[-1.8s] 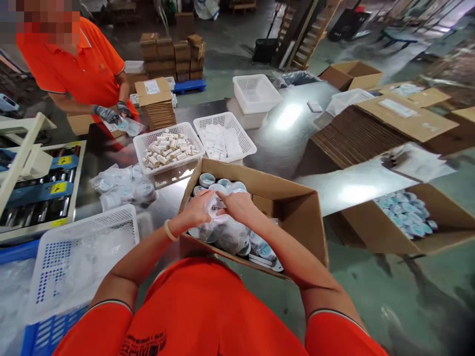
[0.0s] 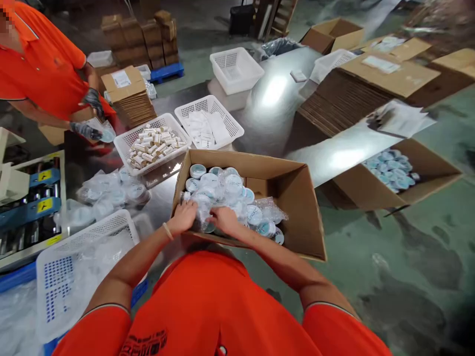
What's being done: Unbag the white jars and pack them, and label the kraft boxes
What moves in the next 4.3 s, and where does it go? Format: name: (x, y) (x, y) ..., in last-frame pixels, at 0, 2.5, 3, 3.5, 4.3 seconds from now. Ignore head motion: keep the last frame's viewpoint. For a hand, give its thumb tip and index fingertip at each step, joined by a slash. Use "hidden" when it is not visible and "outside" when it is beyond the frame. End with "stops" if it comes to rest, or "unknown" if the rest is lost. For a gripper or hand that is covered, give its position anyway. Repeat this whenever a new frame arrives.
white jar in clear bag: (203, 211) (208, 176) (120, 159) (121, 167) hidden
left hand: (190, 218)/(197, 213) (198, 183)/(212, 175) (102, 153)/(113, 142) (123, 164)/(126, 161) (202, 184)/(199, 183)
right hand: (208, 220)/(209, 216) (208, 187)/(204, 177) (210, 186)/(211, 180) (236, 195)/(238, 197) (207, 190)/(208, 180)

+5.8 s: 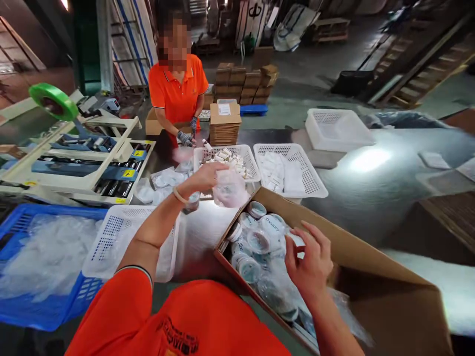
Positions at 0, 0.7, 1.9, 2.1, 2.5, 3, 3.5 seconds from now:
white jar with printed lid: hidden hidden (277, 227) (277, 231) (278, 240) (270, 238) (249, 218)
clear plastic bag: hidden hidden (266, 247) (268, 242) (267, 250) (265, 243) (251, 215)
left hand: (216, 182)/(233, 171) (207, 188)/(213, 181) (253, 238)/(268, 238) (256, 234)/(272, 237) (269, 244)/(280, 241) (252, 238)/(270, 233) (232, 212)/(245, 199)
right hand: (285, 239)/(289, 230) (265, 241)/(269, 240) (267, 226)/(272, 220) unknown

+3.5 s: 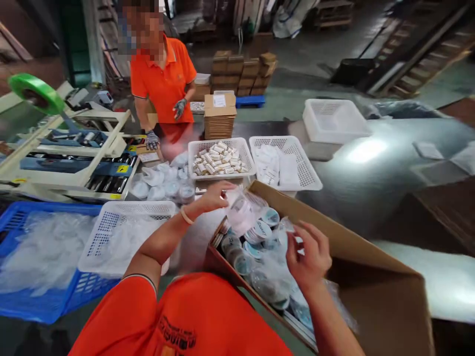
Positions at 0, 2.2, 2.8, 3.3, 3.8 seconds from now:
white jar with printed lid: hidden (277, 226) (235, 199) (173, 160) hidden
clear plastic bag: hidden (264, 235) (234, 194) (172, 155) (183, 162)
right hand: (282, 232)/(282, 224) (278, 232)/(275, 221) (277, 220)/(280, 210) (277, 243)/(285, 237) (294, 267)/(299, 263)

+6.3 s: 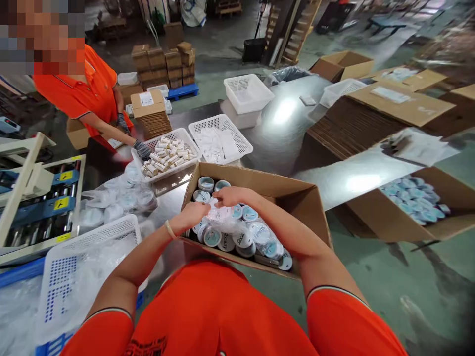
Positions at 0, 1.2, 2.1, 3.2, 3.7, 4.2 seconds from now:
white jar with printed lid: (220, 209) (100, 168) (116, 158) (125, 164) stops
clear plastic bag: (221, 217) (98, 165) (117, 156) (125, 159) stops
white jar with printed lid: hidden hidden (240, 194) (243, 196) (248, 194) (232, 210)
left hand: (207, 213)/(206, 218) (95, 159)/(99, 163) (109, 155)/(110, 158) (224, 213)/(225, 215) (220, 212)/(222, 211) unknown
right hand: (215, 209)/(217, 205) (227, 200)/(230, 198) unknown

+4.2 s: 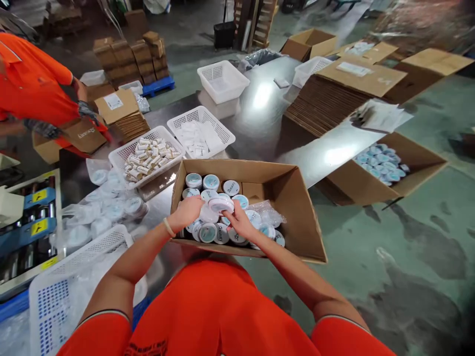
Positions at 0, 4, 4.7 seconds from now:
white jar with printed lid: hidden (217, 200) (196, 221)
clear plastic bag: hidden (212, 219) (195, 226)
right hand: (221, 212)/(225, 206) (220, 205)/(220, 197) (204, 226)/(198, 220)

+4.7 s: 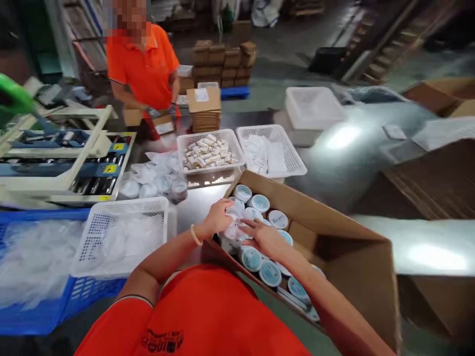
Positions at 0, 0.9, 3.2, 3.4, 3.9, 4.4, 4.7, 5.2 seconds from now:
white jar with printed lid: (236, 229) (158, 150) hidden hidden hidden hidden hidden hidden
clear plastic bag: (233, 233) (159, 147) hidden hidden hidden hidden hidden hidden
white jar with printed lid: hidden hidden hidden (258, 201) (199, 206) (193, 199) (137, 163) hidden
clear plastic bag: hidden hidden (195, 196) (202, 206) (192, 213) (193, 216) (139, 158) hidden
left hand: (227, 217)/(237, 206) (149, 147)/(158, 141) (186, 203)/(195, 198) (185, 206)/(198, 197) (188, 213)/(193, 195) (191, 207)/(194, 191) (131, 163)/(133, 154) (135, 178)/(134, 180)
right hand: (241, 239)/(236, 230) (208, 201)/(205, 196) unknown

